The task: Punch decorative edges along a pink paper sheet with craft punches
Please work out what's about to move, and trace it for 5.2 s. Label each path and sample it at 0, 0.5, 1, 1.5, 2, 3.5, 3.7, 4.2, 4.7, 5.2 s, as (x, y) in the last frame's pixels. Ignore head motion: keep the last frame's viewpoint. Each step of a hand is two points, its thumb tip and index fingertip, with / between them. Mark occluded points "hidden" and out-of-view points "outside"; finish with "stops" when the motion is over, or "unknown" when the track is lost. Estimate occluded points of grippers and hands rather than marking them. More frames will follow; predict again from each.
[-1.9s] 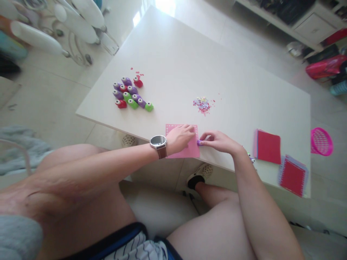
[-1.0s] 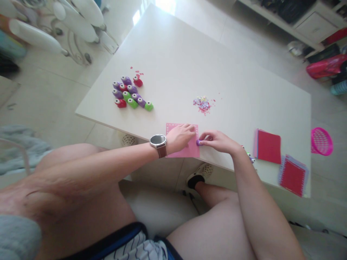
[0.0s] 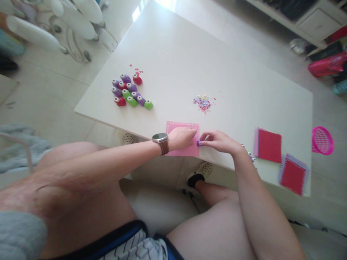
pink paper sheet: (183, 139) (183, 139) (183, 139) (183, 139) (183, 139) (183, 139) (183, 139) (195, 130) (192, 129) (192, 129)
purple craft punch: (199, 143) (198, 142) (199, 141) (204, 140) (212, 140) (212, 141) (212, 141) (207, 130) (171, 99) (155, 94)
left hand: (192, 138)/(192, 139) (197, 143)/(192, 140) (201, 142)/(191, 139) (189, 144)/(189, 139) (189, 144)/(189, 139) (189, 145)/(189, 140) (189, 145)/(189, 139) (207, 134)/(204, 126) (169, 104)/(174, 100) (180, 121)/(189, 120)
right hand: (199, 144)/(200, 143) (197, 142)/(198, 142) (195, 143)/(202, 141) (203, 145)/(204, 139) (213, 144)/(207, 140) (215, 133)/(206, 125) (213, 135)/(208, 134) (208, 135)/(206, 129) (204, 133)/(202, 128) (206, 131)/(202, 130)

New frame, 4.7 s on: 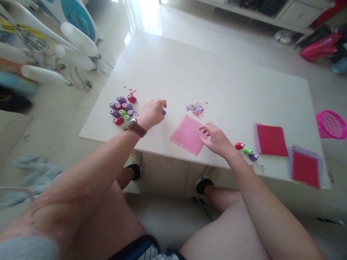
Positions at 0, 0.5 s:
purple craft punch: (164, 111) (148, 109)
left hand: (163, 116)/(167, 111) (176, 129)/(185, 127)

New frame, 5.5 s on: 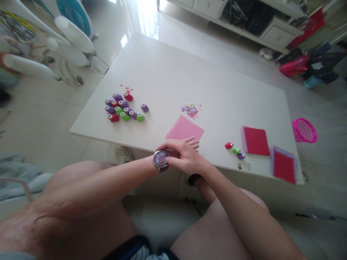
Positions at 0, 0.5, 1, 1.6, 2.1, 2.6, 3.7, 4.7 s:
pink paper sheet: (185, 134) (185, 134) (185, 134) (185, 137) (178, 139) (175, 144) (177, 140) (178, 140)
red craft punch: (229, 146) (229, 146) (229, 146) (217, 135) (207, 141) (205, 141) (196, 136) (194, 141)
right hand: (166, 159)/(156, 153) (149, 168)/(145, 161) (192, 131)/(190, 133) (212, 138)/(210, 134) (208, 143)/(205, 141) (206, 143)/(202, 142) (197, 139)/(197, 138) (196, 143)/(195, 142)

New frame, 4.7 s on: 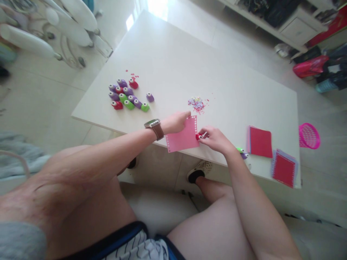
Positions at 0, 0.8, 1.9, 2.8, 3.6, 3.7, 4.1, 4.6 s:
red craft punch: (198, 136) (197, 140) (197, 140) (201, 138) (208, 139) stops
left hand: (182, 123)/(189, 120) (189, 140)/(186, 136) (201, 137)/(188, 135) (193, 139)/(188, 134) (187, 142)/(187, 133) stops
right hand: (200, 139)/(199, 138) (198, 140)/(198, 141) (195, 139)/(202, 139) (200, 138)/(205, 138) (209, 142)/(205, 137) (208, 141)/(203, 138) (209, 134)/(202, 125) (209, 138)/(200, 136)

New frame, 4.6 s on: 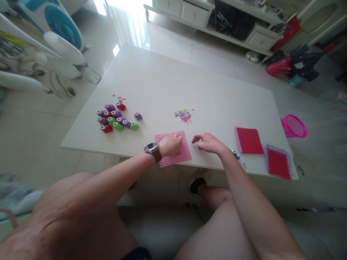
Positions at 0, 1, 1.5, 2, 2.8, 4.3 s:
red craft punch: (200, 147) (192, 139) (139, 110) (123, 107) (119, 122) (119, 122)
left hand: (180, 153)/(179, 143) (193, 142)/(189, 136) (144, 114)/(143, 109) (131, 115)/(129, 108) (106, 203)/(90, 185) (88, 189)/(99, 172)
right hand: (200, 145)/(192, 144) (193, 143)/(192, 139) (195, 141)/(192, 135) (205, 140)/(201, 135) (215, 212)/(226, 195) (247, 198)/(242, 189)

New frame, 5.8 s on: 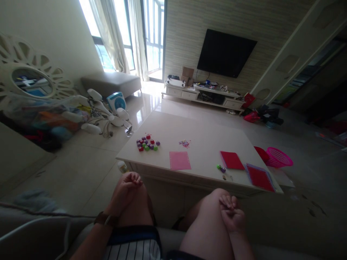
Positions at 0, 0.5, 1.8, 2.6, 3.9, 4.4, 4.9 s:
right hand: (230, 213)/(235, 208) (224, 201)/(231, 198) (228, 203)/(228, 202) (181, 232)/(179, 232) unknown

